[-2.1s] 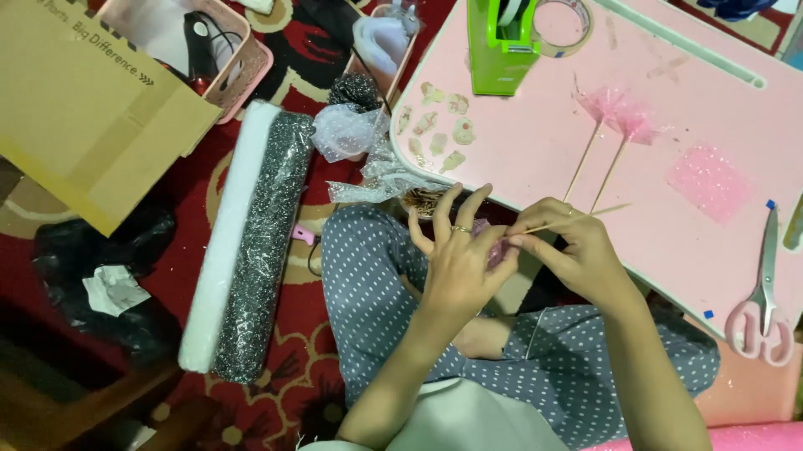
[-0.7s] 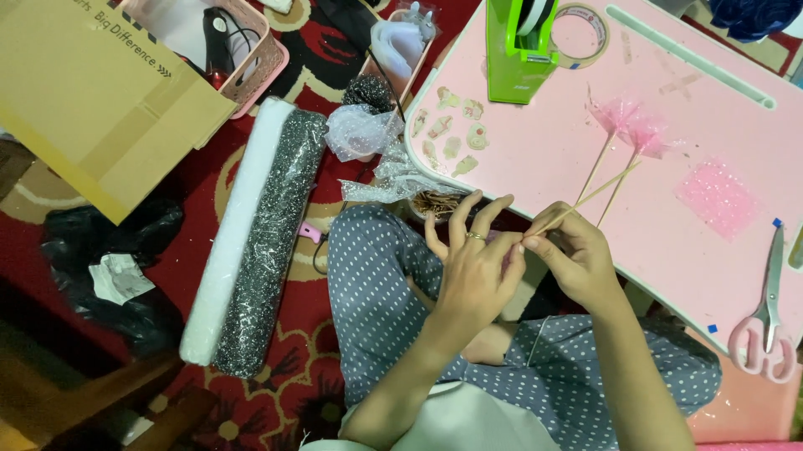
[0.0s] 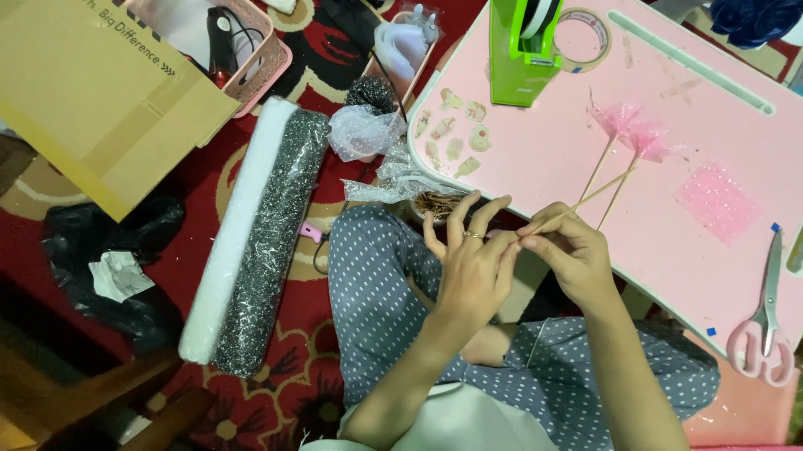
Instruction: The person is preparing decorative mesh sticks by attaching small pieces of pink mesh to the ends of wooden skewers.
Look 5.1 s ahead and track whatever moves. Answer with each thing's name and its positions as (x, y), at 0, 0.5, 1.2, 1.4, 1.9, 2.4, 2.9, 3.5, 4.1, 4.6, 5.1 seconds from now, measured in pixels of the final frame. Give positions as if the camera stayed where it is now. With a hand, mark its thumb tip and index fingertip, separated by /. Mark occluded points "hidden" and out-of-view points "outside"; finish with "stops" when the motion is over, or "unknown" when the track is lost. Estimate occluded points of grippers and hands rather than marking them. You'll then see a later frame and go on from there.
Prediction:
wooden skewer with pink mesh tuft: (567, 212) (562, 211) (553, 226) (556, 218) (559, 214) (553, 232) (547, 249) (627, 170) stops
glittery pink mesh piece: (718, 202) (718, 202) (718, 202) (718, 202) (718, 202) (718, 202) (718, 202) (718, 202) (719, 198) (571, 228) (542, 241)
glittery pink mesh square: (718, 202) (718, 202) (718, 202) (718, 202) (718, 202) (718, 202) (718, 202) (718, 202) (719, 198) (577, 229) (576, 238)
left hand: (518, 243)/(515, 244) (522, 254)/(517, 239) (513, 249)/(508, 238) (516, 254)/(508, 243) (517, 253)/(509, 248) (513, 257)/(509, 256) (509, 253)/(503, 250) (501, 244)/(495, 206) (496, 242)/(500, 216) (542, 254)/(563, 237) (527, 253)/(537, 249)
right hand: (522, 239)/(521, 237) (519, 235)/(529, 243) (517, 238)/(525, 237) (515, 238)/(523, 239) (515, 237)/(520, 239) (596, 226)/(600, 193) (603, 242)/(590, 246) (602, 205)/(616, 195) (700, 217)/(703, 213) (587, 249)/(591, 239) (600, 241)/(611, 217)

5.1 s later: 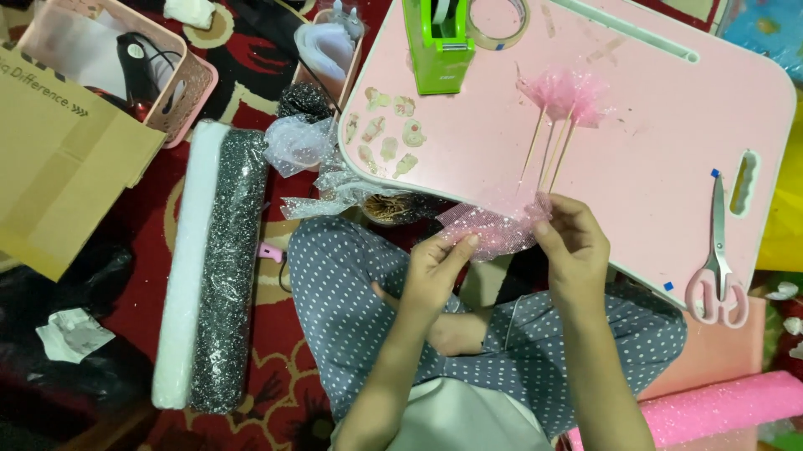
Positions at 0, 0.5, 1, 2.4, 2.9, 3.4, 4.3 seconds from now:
glittery pink mesh piece: (483, 231) (454, 231) (426, 233) (467, 237) (464, 238) (453, 230) (417, 218)
glittery pink mesh square: (514, 223) (514, 221) (666, 213) (620, 213) stops
left hand: (471, 245)/(480, 239) (426, 242)/(441, 228) (403, 236)/(419, 214) (456, 239)/(469, 228) (455, 239)/(466, 228) (453, 239)/(458, 222) (427, 233)/(442, 227)
right hand: (537, 223)/(546, 196) (541, 208)/(530, 218) (701, 198)/(692, 202) (489, 229)/(482, 201) (488, 232)/(481, 205) (476, 229)/(474, 192) (418, 255)/(429, 198)

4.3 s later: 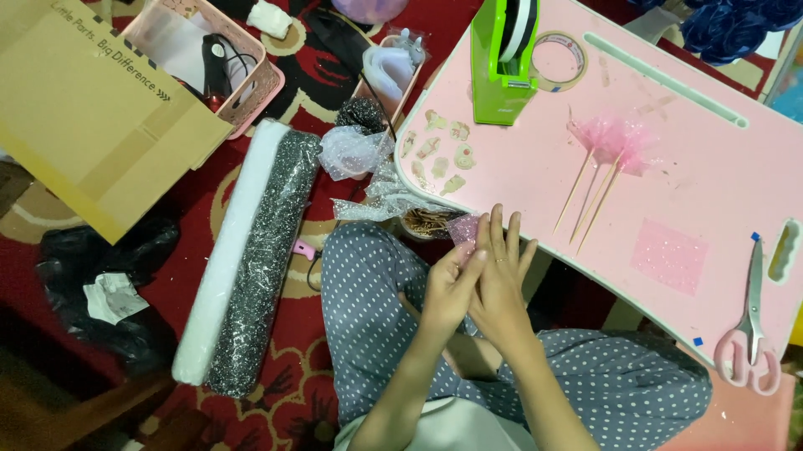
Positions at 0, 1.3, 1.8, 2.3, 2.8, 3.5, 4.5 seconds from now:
glittery pink mesh piece: (465, 232) (502, 246) (494, 245) (478, 235) (491, 241) (488, 239) (498, 249)
left hand: (473, 247)/(488, 244) (493, 251)/(489, 244) (493, 252)/(490, 244) (471, 242)/(474, 238) (490, 258)/(493, 249) stops
right hand: (461, 266)/(482, 214) (507, 250)/(516, 230) (504, 249)/(508, 231) (495, 252)/(521, 215) (494, 259)/(499, 233) (500, 261)/(508, 231) (510, 256)/(513, 241)

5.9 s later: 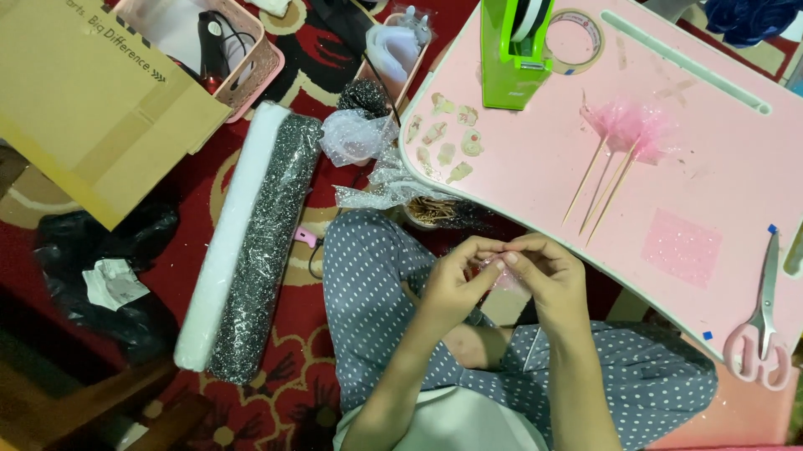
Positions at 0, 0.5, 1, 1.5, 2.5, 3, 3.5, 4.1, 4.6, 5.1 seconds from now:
glittery pink mesh piece: (498, 267) (502, 266) (498, 260) (485, 255) (344, 245) (333, 249) (345, 247) (401, 260) (456, 278) (480, 278)
wooden skewer: hidden hidden hidden hidden hidden hidden hidden hidden (535, 250) (563, 251)
left hand: (503, 267)/(508, 249) (502, 264)/(506, 257) (508, 256)/(508, 249) (501, 250)/(501, 244) (323, 239)/(324, 240) (312, 243)/(314, 243) (325, 240)/(328, 241) (400, 243)/(399, 241) (469, 256)/(470, 253) (494, 259)/(497, 259)
right hand: (500, 255)/(502, 249) (518, 254)/(519, 245) (511, 249)/(505, 247) (504, 252)/(504, 240) (418, 231)/(420, 217) (420, 217)/(426, 216) (400, 219)/(400, 217) (509, 238)/(497, 239) (502, 263)/(489, 261) (516, 266)/(510, 263)

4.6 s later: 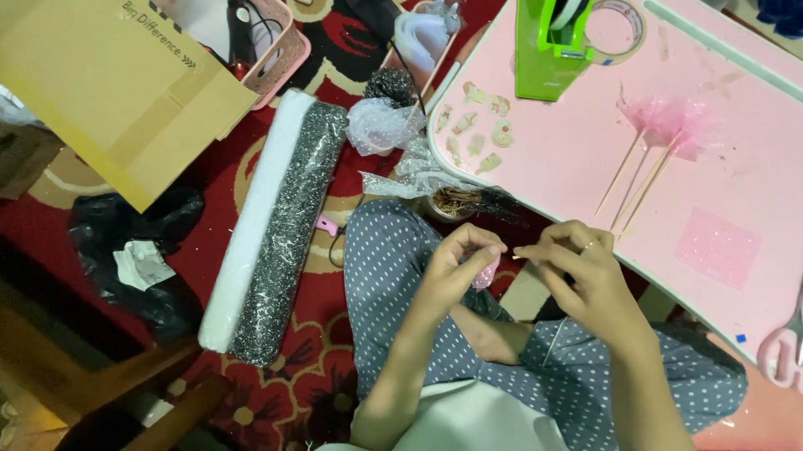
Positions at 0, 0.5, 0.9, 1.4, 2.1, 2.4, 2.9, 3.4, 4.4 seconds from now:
glittery pink mesh piece: (486, 271) (509, 271) (523, 279) (501, 260) (469, 261) (475, 266) (478, 261) (497, 247) (528, 263)
wooden skewer: (571, 244) (599, 246) (590, 232) (555, 201) (491, 198) (513, 189) (517, 184) (536, 168) (601, 195)
left hand: (500, 248)/(501, 246) (525, 253)/(528, 253) (531, 263)/(536, 263) (502, 237)/(504, 240) (470, 236)/(472, 246) (477, 240)/(475, 251) (479, 236)/(479, 245) (497, 221)/(500, 223) (533, 243)/(542, 240)
right hand: (535, 257)/(521, 254) (549, 260)/(543, 257) (549, 248)/(551, 250) (586, 180)/(589, 156) (585, 17)/(606, 8) outside (567, 70)/(576, 71) (546, 214)/(539, 211) (545, 266)/(545, 256)

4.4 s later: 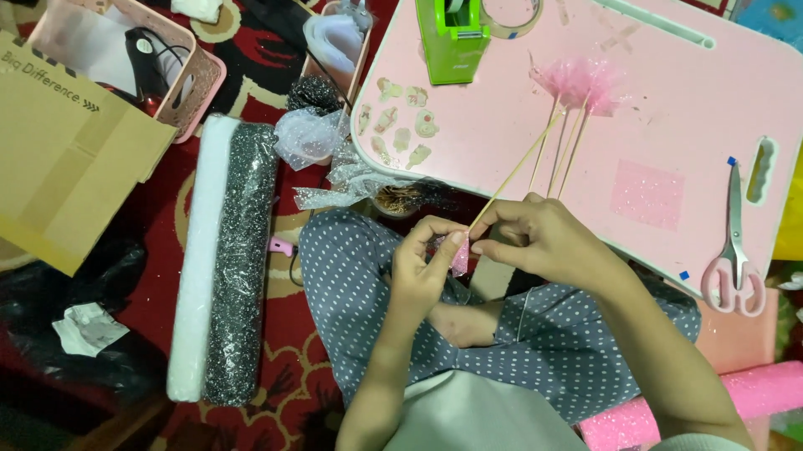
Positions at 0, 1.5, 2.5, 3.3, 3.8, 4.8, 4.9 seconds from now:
glittery pink mesh piece: (459, 253) (465, 272) (449, 264) (464, 295) (446, 261) (471, 283) (461, 279)
wooden skewer: (512, 174) (520, 200) (482, 184) (539, 229) (507, 192) (525, 207) (516, 204)
left hand: (460, 233)/(468, 228) (463, 263)/(471, 277) (464, 256)/(442, 244) (475, 278)/(486, 287) (454, 251)/(464, 256) (477, 265)/(487, 247) (436, 243)/(451, 226)
right hand: (475, 252)/(474, 242) (480, 259)/(464, 249) (455, 248)/(460, 249) (482, 285)/(469, 281) (471, 258)/(490, 263) (480, 270)/(466, 264) (478, 266)/(514, 273)

